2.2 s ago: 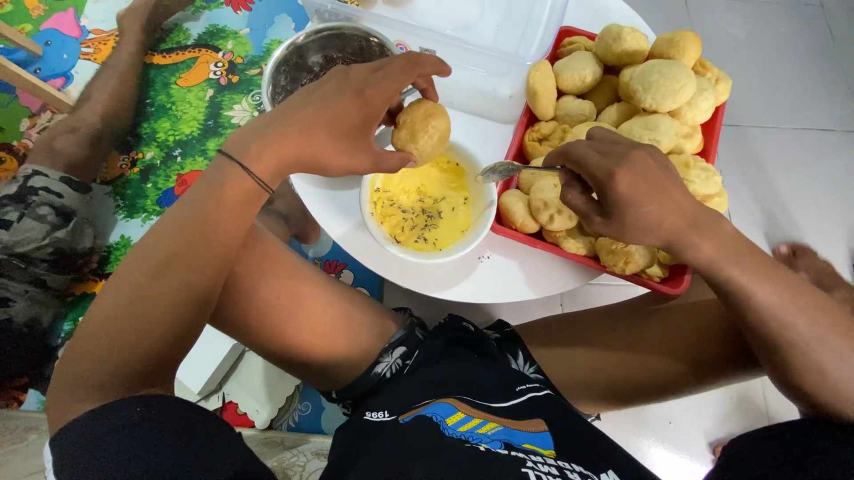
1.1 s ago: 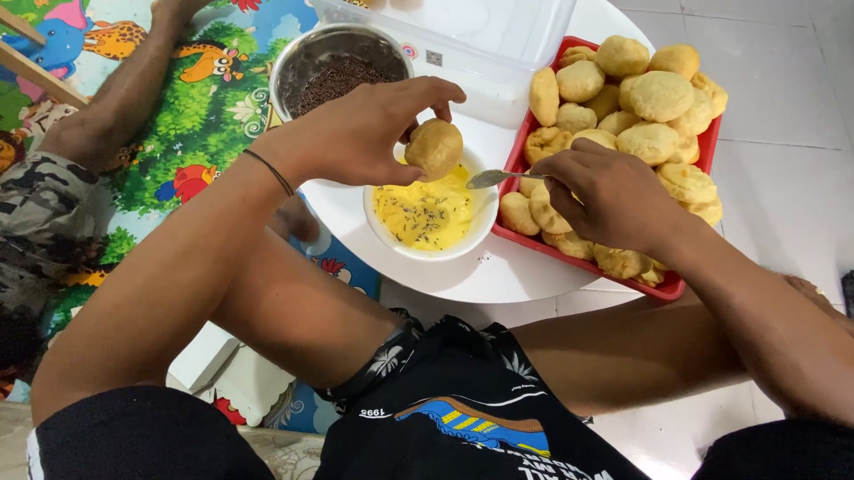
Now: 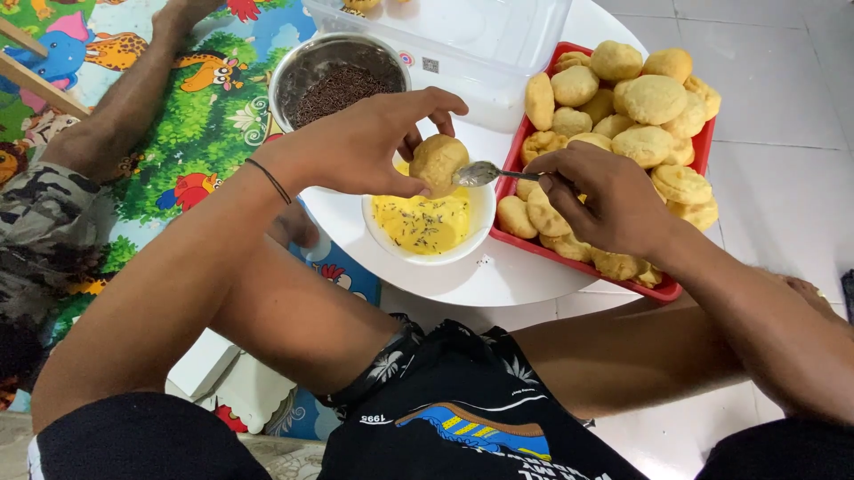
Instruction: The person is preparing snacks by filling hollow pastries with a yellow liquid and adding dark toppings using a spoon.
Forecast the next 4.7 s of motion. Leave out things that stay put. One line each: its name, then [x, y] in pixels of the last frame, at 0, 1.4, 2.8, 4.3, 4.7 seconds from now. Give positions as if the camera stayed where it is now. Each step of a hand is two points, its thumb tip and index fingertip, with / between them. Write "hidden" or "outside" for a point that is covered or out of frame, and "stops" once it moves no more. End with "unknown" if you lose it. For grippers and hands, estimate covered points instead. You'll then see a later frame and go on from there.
metal spoon: [502, 172] [506, 160] [493, 186] stops
right hand: [550, 187]/[535, 174] [550, 176]/[545, 162] [541, 196]/[532, 185] stops

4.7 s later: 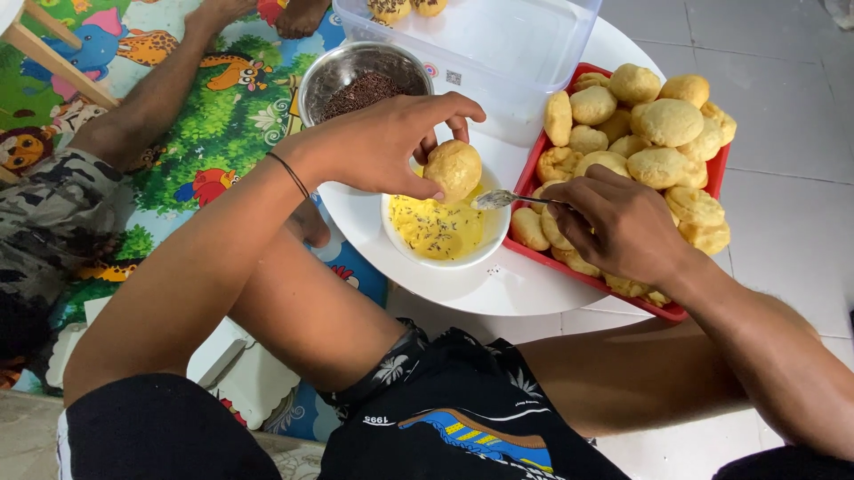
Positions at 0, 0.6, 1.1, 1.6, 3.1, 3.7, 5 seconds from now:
metal spoon: [515, 197] [515, 199] [516, 199] [518, 199] [522, 174] [519, 179] [503, 183]
right hand: [558, 210]/[552, 195] [558, 211]/[552, 196] [558, 212]/[553, 197] [560, 212]/[553, 198] [571, 189]/[565, 178] [565, 194]/[562, 181] [555, 206]/[534, 187]

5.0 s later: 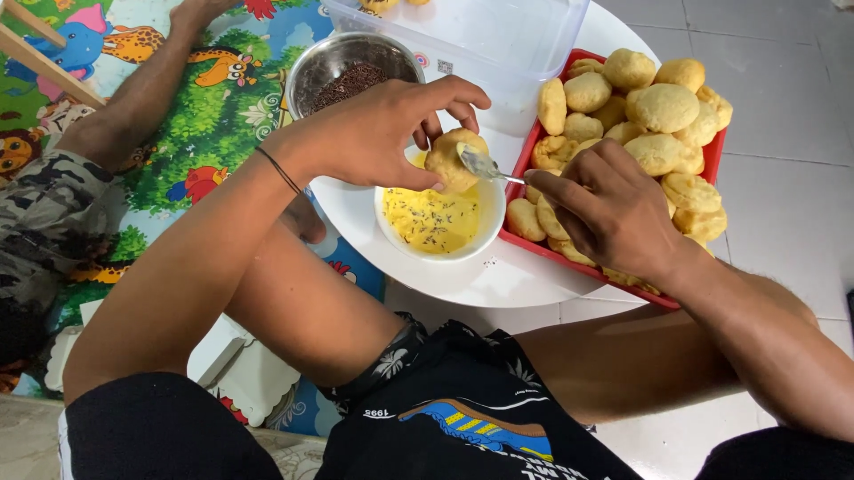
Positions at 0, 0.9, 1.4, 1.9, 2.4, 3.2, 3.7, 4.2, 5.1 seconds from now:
round golden pastry: [454, 160] [449, 157] [455, 156] [473, 141] [493, 130] [505, 113] [503, 120] [495, 128] [495, 127]
metal spoon: [500, 175] [509, 174] [519, 161] [536, 150] [564, 140] [563, 138] [575, 128] [564, 138] [575, 139]
left hand: [425, 187]/[480, 106] [420, 180]/[474, 101] [426, 184]/[478, 104] [447, 174]/[496, 82] [466, 163]/[518, 73] [477, 129]/[541, 70] [473, 128]/[539, 75] [469, 156]/[527, 72] [464, 161]/[515, 65]
right hand: [553, 197]/[532, 178] [560, 188]/[539, 175] [566, 176]/[557, 165] [587, 165]/[576, 152] [616, 161]/[608, 151] [612, 160]/[604, 151] [622, 155]/[617, 138] [610, 162]/[607, 153] [616, 165]/[615, 158]

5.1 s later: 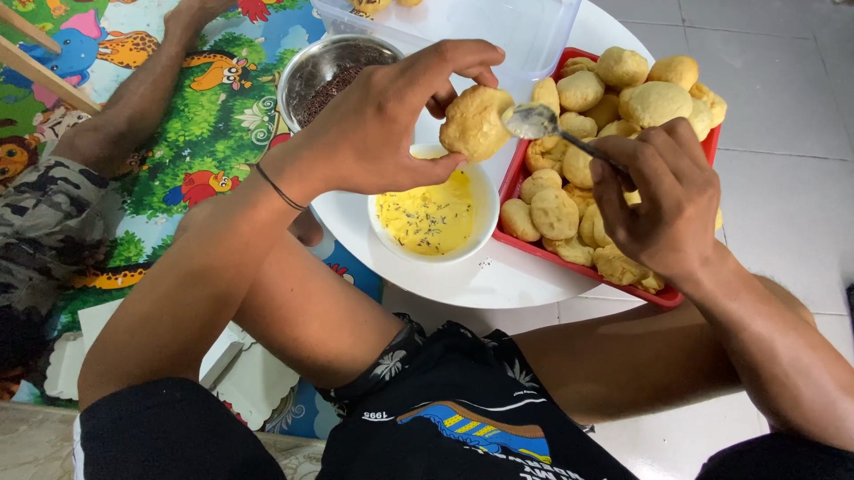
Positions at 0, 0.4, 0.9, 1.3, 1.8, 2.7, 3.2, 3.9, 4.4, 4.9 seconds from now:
metal spoon: [559, 132] [546, 152] [557, 140] [557, 140] [554, 133] [527, 144] [524, 137] [523, 146] stops
left hand: [448, 159]/[493, 59] [445, 161]/[487, 53] [440, 157]/[476, 45] [444, 158]/[478, 44] [459, 163]/[488, 48] [459, 162]/[486, 52] [458, 160]/[485, 50] [460, 166]/[489, 57] stops
right hand: [601, 158]/[599, 151] [597, 170]/[593, 166] [603, 164]/[600, 158] [609, 166]/[603, 163] [600, 160]/[599, 159] [576, 161]/[571, 161] [574, 159]/[567, 155] [569, 161]/[564, 162] [569, 162]/[563, 164] [563, 165]/[560, 164]

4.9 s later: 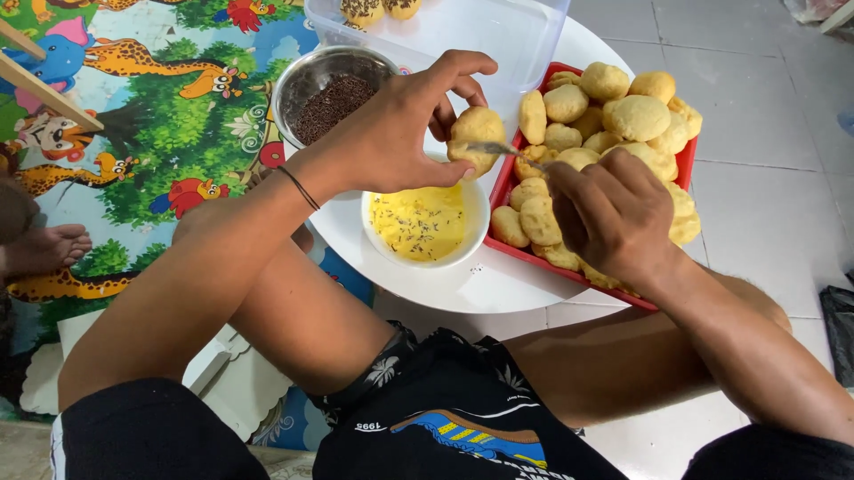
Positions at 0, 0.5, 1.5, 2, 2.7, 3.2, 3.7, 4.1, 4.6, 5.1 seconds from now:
metal spoon: [515, 153] [521, 138] [529, 128] [526, 129] [505, 156] [502, 157] [500, 155] [493, 162] [499, 151] [510, 144]
left hand: [462, 172]/[487, 69] [460, 175]/[489, 75] [462, 180]/[495, 84] stops
right hand: [557, 170]/[554, 169] [562, 162]/[557, 157] [565, 158]/[565, 153] [564, 161]/[560, 155] [548, 176]/[541, 168] [544, 179]/[540, 171] [539, 176]/[536, 168] [534, 182]/[528, 172] [542, 173]/[538, 169] [554, 164]/[553, 165]

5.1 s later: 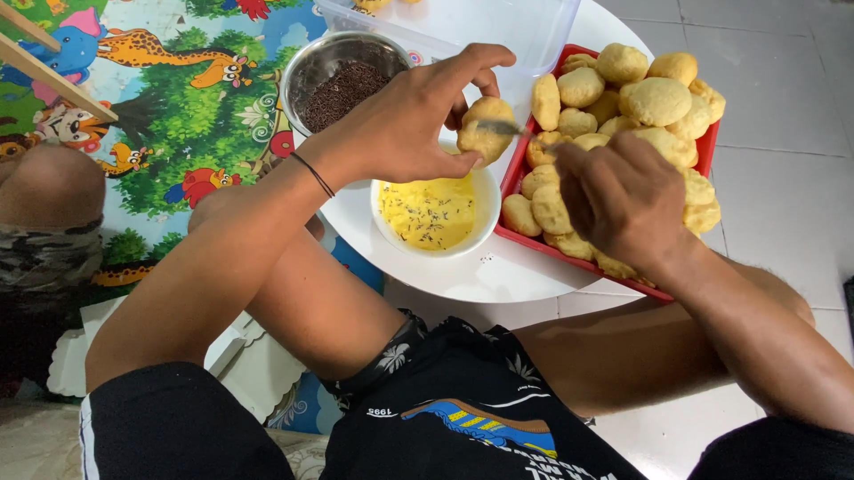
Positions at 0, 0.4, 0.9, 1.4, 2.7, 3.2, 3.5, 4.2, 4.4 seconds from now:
metal spoon: [520, 131] [550, 111] [547, 130] [546, 132] [525, 127] [555, 121] [544, 132] [555, 119] [555, 121]
left hand: [465, 163]/[508, 66] [466, 162]/[505, 65] [464, 165]/[504, 64] [468, 163]/[508, 63] [462, 153]/[503, 52] [464, 154]/[509, 61] [460, 157]/[503, 63] [444, 171]/[495, 78] [447, 169]/[496, 75]
right hand: [566, 150]/[564, 152] [602, 134]/[593, 125] [596, 143]/[587, 138] [595, 141]/[585, 142] [570, 156]/[567, 145] [595, 146]/[591, 140] [588, 146]/[581, 151] [603, 141]/[596, 139] [600, 144]/[595, 138]

